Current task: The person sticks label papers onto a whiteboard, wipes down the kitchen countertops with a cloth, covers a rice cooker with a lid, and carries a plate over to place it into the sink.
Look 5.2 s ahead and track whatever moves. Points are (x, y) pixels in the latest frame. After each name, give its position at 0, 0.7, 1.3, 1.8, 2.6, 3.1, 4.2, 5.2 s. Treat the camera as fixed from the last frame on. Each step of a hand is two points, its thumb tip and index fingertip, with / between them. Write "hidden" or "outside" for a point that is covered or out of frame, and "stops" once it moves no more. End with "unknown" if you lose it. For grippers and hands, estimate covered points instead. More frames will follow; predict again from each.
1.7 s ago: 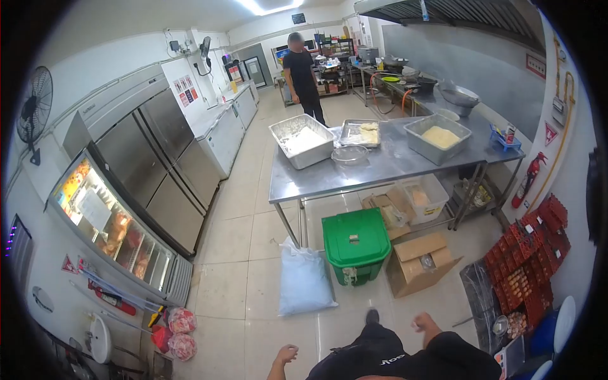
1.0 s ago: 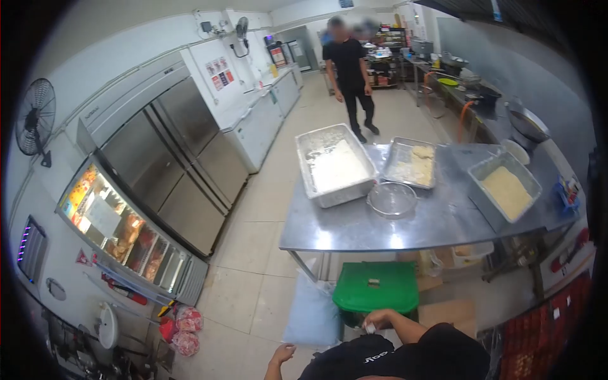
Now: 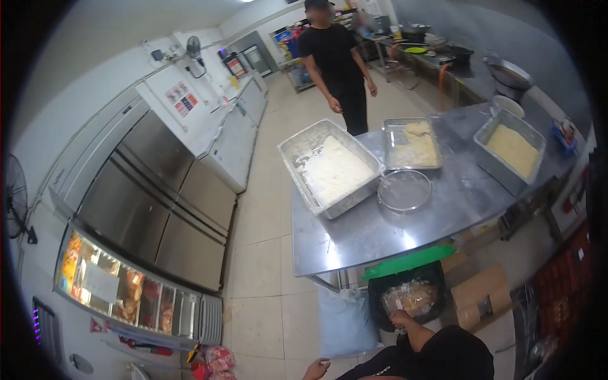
left hand: (329, 362)/(327, 360) outside outside (220, 347)/(225, 352) (208, 263)/(210, 267) (222, 197)/(224, 200) (301, 121)/(302, 123) (364, 95)/(363, 97)
right hand: (391, 319)/(391, 320) (330, 371)/(331, 370) (299, 357)/(302, 359) (276, 308)/(278, 309) (266, 267)/(268, 270) (282, 238)/(284, 241) (326, 158)/(326, 162) (389, 106)/(389, 109)

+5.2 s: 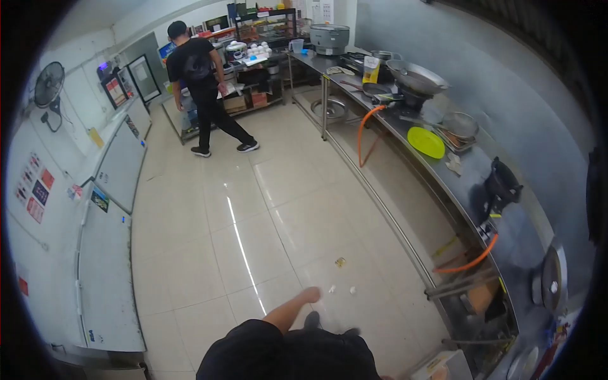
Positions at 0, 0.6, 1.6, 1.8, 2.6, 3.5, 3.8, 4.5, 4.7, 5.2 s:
lime green plastic plate: (426, 142) (426, 142) (426, 142) (426, 142) (426, 142) (426, 142) (426, 142) (426, 140) (421, 143) (395, 146)
left hand: (319, 297)/(317, 297) (346, 280)/(341, 285) (379, 176)/(377, 178) (350, 216)/(348, 219) (378, 176)/(375, 179) (399, 149)/(395, 158) (411, 144)/(408, 153) (414, 143)/(413, 147) (410, 146)/(409, 147) (391, 158)/(387, 158)
right hand: (383, 366)/(380, 367) (444, 270)/(442, 271) (462, 171)/(461, 169) (465, 160)/(468, 158) (452, 155)/(457, 152) (466, 164)/(469, 162) (466, 164)/(469, 162) (464, 161)/(467, 157) (465, 161)/(468, 159) (450, 154)/(451, 148)

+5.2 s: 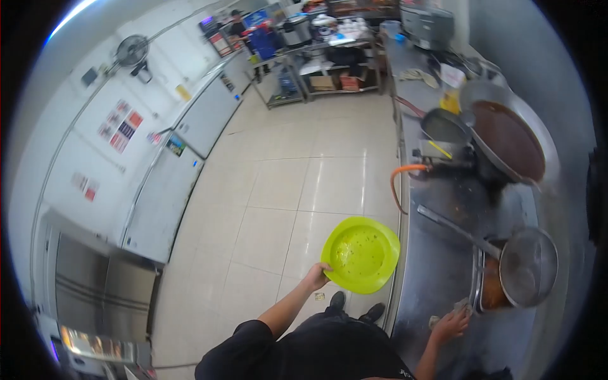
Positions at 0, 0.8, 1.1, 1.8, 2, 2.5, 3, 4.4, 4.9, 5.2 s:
lime green plastic plate: (360, 255) (352, 257) (354, 256) (327, 205) (323, 190) (351, 172) (390, 176) (385, 171) (356, 169) (347, 169)
stained beige cloth: (454, 313) (467, 213) (456, 184) (401, 176) (418, 170) (436, 235) (464, 212) (472, 178) (441, 175) (438, 176)
large long-handled mesh strainer: (527, 267) (527, 267) (527, 267) (527, 267) (527, 267) (525, 229) (525, 234) stops
left hand: (331, 268)/(339, 262) (328, 273)/(332, 265) (326, 270)/(330, 263) (309, 226)/(312, 218) (307, 211)/(310, 204) (329, 184)/(336, 180) (362, 176)/(370, 176) (358, 172)/(366, 172) (330, 178)/(338, 174) (321, 180)/(328, 175)
right hand: (455, 314)/(468, 307) (469, 213)/(476, 208) (453, 188)/(454, 183) (408, 166)/(408, 162) (426, 159)/(425, 157) (446, 225)/(445, 228) (469, 205)/(478, 204) (466, 170)/(469, 165) (452, 173)/(455, 169) (430, 177)/(430, 170)

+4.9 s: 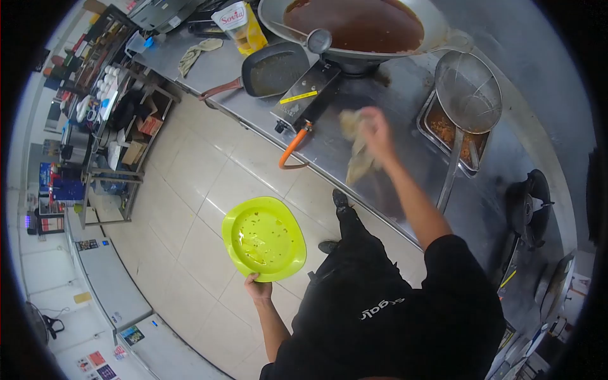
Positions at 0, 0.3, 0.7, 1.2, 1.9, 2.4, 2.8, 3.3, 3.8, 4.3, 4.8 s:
lime green plastic plate: (264, 239) (259, 252) (263, 222) (315, 194) (347, 173) (337, 180) (289, 215) (250, 246) (252, 234) (364, 187) (403, 173)
stained beige cloth: (358, 144) (347, 139) (343, 167) (382, 107) hidden hidden (386, 125) (387, 159) (311, 202) (410, 108) (369, 108)
left hand: (257, 274)/(254, 257) (256, 288)/(251, 271) (256, 261)/(253, 244) (292, 227)/(294, 210) (315, 192)/(317, 181) (305, 205)/(307, 190) (269, 253)/(267, 233) (239, 282)/(235, 264) (242, 272)/(238, 253) (335, 214)/(336, 198) (298, 162)/(290, 155)
right hand: (362, 123)/(359, 115) (336, 149)/(328, 142) (350, 156)/(344, 146) (393, 114)/(389, 102) (437, 70)/(444, 71) (417, 73)/(427, 76) (375, 129)/(380, 124) (396, 156)/(389, 144) (317, 200)/(303, 193) (421, 117)/(417, 97) (372, 110)/(371, 98)

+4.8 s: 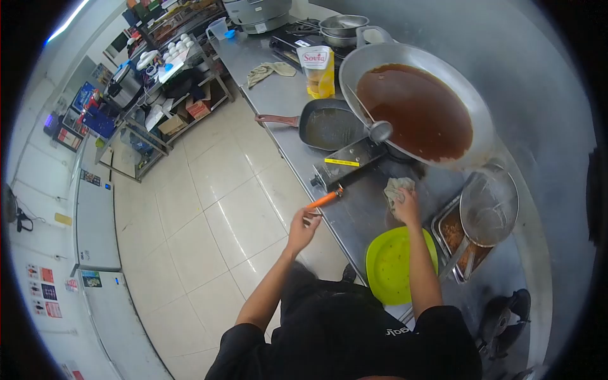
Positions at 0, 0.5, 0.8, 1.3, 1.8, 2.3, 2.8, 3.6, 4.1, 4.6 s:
square grill pan with brown handle: (332, 125) (332, 125) (332, 125) (296, 122) (224, 92) (193, 84) (214, 51) (302, 22) stops
beige wiping cloth: (269, 72) (269, 72) (269, 72) (269, 72) (269, 72) (269, 72) (275, 63) (290, 78) (266, 65) (269, 48)
left hand: (320, 220)/(315, 211) (272, 165)/(270, 155) (264, 124)/(263, 109) (256, 162)/(253, 166) (202, 141)/(197, 142) (175, 123)/(172, 124) (187, 83)/(185, 83) (265, 34)/(264, 34) (254, 28)/(259, 35) (217, 46)/(213, 49)
right hand: (399, 198)/(403, 187) (387, 201)/(393, 188) (377, 200)/(386, 189) (315, 117)/(313, 108) (290, 115)/(289, 111) (247, 103)/(252, 98) (256, 61)/(265, 56) (276, 74)/(285, 68) (260, 54)/(266, 50) (266, 37)/(272, 34)

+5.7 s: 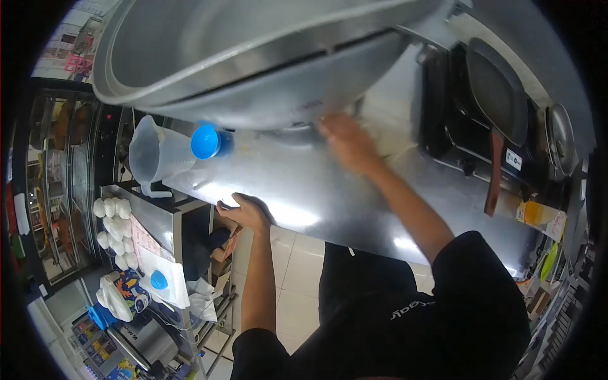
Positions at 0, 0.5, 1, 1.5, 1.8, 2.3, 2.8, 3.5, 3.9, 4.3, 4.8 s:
beige wiping cloth: (366, 141) (386, 224) (406, 181) (298, 165) (389, 146) (268, 156) (424, 199) (355, 230) (441, 198) (362, 167) (332, 157)
small blue plastic cup: (207, 142) (207, 142) (207, 142) (207, 142) (207, 142) (207, 142) (207, 142) (207, 142) (207, 142) (212, 147) (155, 250)
left hand: (234, 196)/(220, 201) (232, 201)/(218, 204) (233, 200)/(221, 202) (234, 201)/(220, 204) (233, 200)/(220, 203) (232, 201)/(218, 204) (234, 201)/(219, 203) (259, 257)/(250, 253) (256, 229)/(244, 220) (210, 173)/(205, 170) (157, 266)/(155, 266)
right hand: (335, 137)/(327, 125) (399, 224)/(388, 208) (414, 186)/(424, 165) (309, 174)/(310, 150) (401, 167)/(400, 147) (280, 173)/(278, 148) (431, 211)/(433, 193) (380, 244)/(367, 235) (445, 213)/(453, 198) (363, 183)/(366, 164) (326, 170)/(324, 151)

